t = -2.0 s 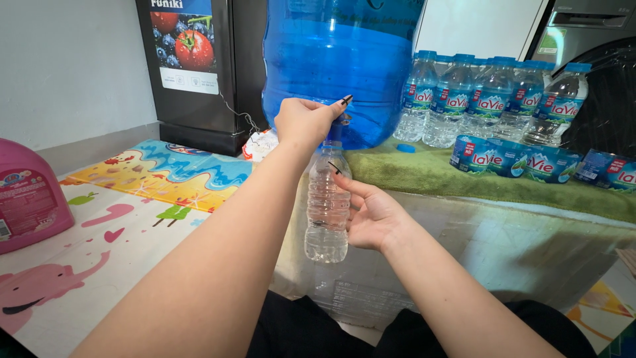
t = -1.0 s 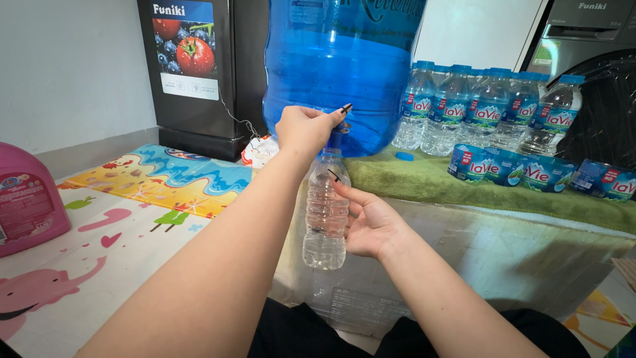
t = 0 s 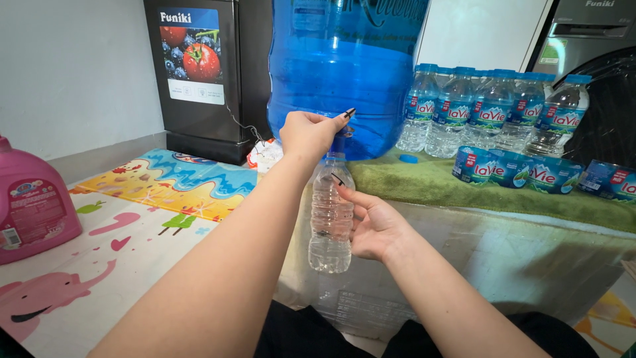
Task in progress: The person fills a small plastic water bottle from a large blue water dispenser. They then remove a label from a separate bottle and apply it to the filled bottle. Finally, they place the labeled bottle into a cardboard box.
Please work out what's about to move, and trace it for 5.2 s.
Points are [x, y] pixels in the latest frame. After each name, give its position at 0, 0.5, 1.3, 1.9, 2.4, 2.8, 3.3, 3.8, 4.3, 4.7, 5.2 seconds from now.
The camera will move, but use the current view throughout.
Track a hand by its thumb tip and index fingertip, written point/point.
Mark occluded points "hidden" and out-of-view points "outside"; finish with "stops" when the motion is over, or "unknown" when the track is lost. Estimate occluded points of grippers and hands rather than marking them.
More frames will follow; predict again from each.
small clear plastic bottle: [332, 215] [331, 215] [331, 215] [332, 214] [332, 214] [331, 214] [332, 214] [336, 225] [427, 227] [475, 220] [454, 219]
left hand: [345, 117]/[339, 127] [344, 117]/[339, 126] [345, 116]/[339, 126] [344, 118]/[339, 126] [345, 118]/[340, 127] [345, 117]/[339, 126] [345, 118]/[342, 127] [309, 125]/[317, 120] [408, 115]/[413, 115] [417, 162]/[415, 152] [460, 137]/[457, 128]
right hand: [335, 185]/[333, 198] [333, 186]/[331, 198] [332, 184]/[331, 198] [334, 185]/[332, 198] [334, 185]/[333, 198] [335, 185]/[334, 197] [334, 186]/[333, 199] [337, 197]/[337, 208] [436, 204]/[428, 209] [484, 199]/[472, 201] [465, 193]/[454, 192]

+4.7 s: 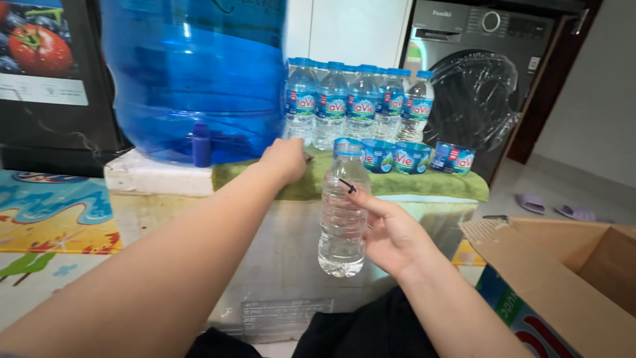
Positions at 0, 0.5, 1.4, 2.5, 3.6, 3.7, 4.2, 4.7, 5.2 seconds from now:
small clear plastic bottle: [344, 210] [324, 213] [300, 196] [293, 189] [302, 113] [304, 115] [301, 114] [296, 108] [296, 108]
blue bottle cap: hidden hidden [282, 123] [301, 106] [305, 59] [308, 60] [305, 60] stops
blue LaVie label: [376, 156] [376, 156] [376, 156] [376, 156] [376, 156] [376, 156] [343, 161] [338, 151] [333, 160]
left hand: [304, 158]/[303, 148] [317, 133]/[317, 124] [294, 116]/[290, 115] [285, 93]/[322, 91] [292, 144]/[282, 119] [294, 155]/[283, 123] [303, 168]/[303, 150] [293, 137]/[306, 121] [309, 147]/[314, 144]
right hand: [347, 189]/[342, 191] [328, 186]/[325, 185] [286, 170]/[295, 165] [316, 153]/[275, 145] [290, 143]/[324, 103] [289, 149]/[325, 105] [341, 164]/[345, 155] [358, 160]/[349, 141] [372, 151]/[344, 141]

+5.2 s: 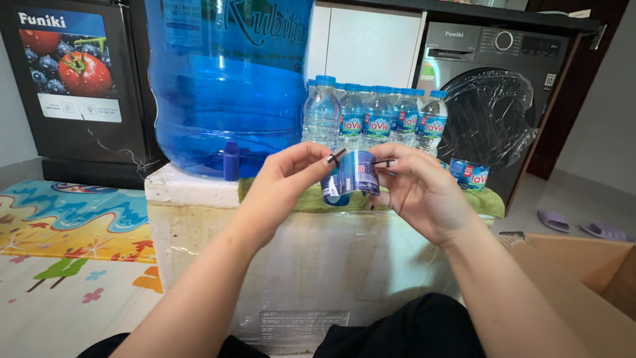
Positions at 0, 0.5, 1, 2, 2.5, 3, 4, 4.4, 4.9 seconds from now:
small clear plastic bottle: [322, 127] [322, 127] [322, 127] [322, 127] [322, 127] [322, 127] [334, 182] [337, 181] [326, 176]
blue bottle cap: [325, 81] [325, 81] [325, 81] [325, 81] [325, 81] [325, 81] [338, 118] [343, 115] [326, 108]
blue LaVie label: [351, 174] [330, 171] [317, 166] [305, 156] [309, 160] [415, 183] [385, 192] [384, 193] [367, 158]
left hand: [334, 162]/[337, 159] [320, 154]/[321, 148] [296, 144]/[296, 144] [265, 128]/[266, 126] [238, 134]/[240, 127] [345, 149]/[294, 122] [300, 151]/[345, 164] [316, 160]/[337, 160] [298, 158]/[332, 163]
right hand: [391, 166]/[365, 156] [352, 152]/[341, 146] [340, 155]/[342, 152] [346, 147]/[345, 141] [375, 139]/[377, 134] [424, 142]/[419, 141] [357, 150]/[359, 144] [352, 152]/[362, 152] [379, 158]/[381, 148]

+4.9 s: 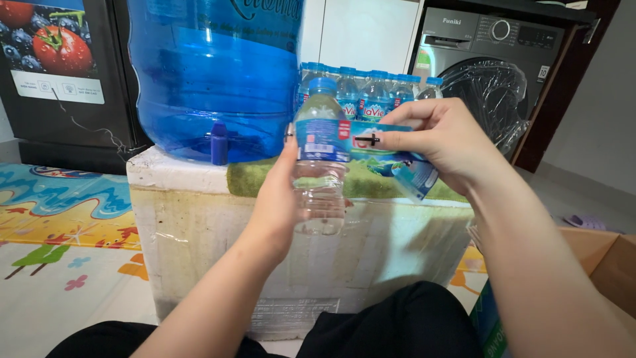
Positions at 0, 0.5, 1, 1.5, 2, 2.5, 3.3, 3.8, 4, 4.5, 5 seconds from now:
small clear plastic bottle: [321, 159] [322, 157] [319, 169] [309, 161] [294, 158] [308, 158] [290, 161] [289, 159] [289, 154] [289, 163] [292, 174]
blue bottle cap: [322, 87] [336, 73] [346, 82] [342, 85] [312, 88] [330, 88] [306, 79] [303, 72] [302, 65] [311, 72] [322, 87]
blue LaVie label: [363, 142] [345, 137] [331, 151] [324, 144] [301, 158] [312, 150] [300, 141] [292, 128] [291, 122] [292, 128] [299, 141]
left hand: [292, 140]/[327, 146] [297, 131]/[349, 140] [314, 169]/[352, 173] [287, 157]/[327, 164] [311, 189]/[289, 152] [324, 183]/[296, 143] [281, 173]/[311, 198] [258, 157]/[315, 136] [254, 152]/[317, 132] [251, 149]/[327, 133] [250, 156]/[317, 153]
right hand: [377, 142]/[379, 131] [351, 140]/[385, 145] [347, 151]/[305, 117] [332, 139]/[321, 127] [292, 147]/[296, 134] [310, 142]/[322, 125] [346, 138]/[345, 124] [330, 127]/[335, 120] [333, 121]/[336, 114] [332, 121]/[347, 109] [330, 139]/[303, 107]

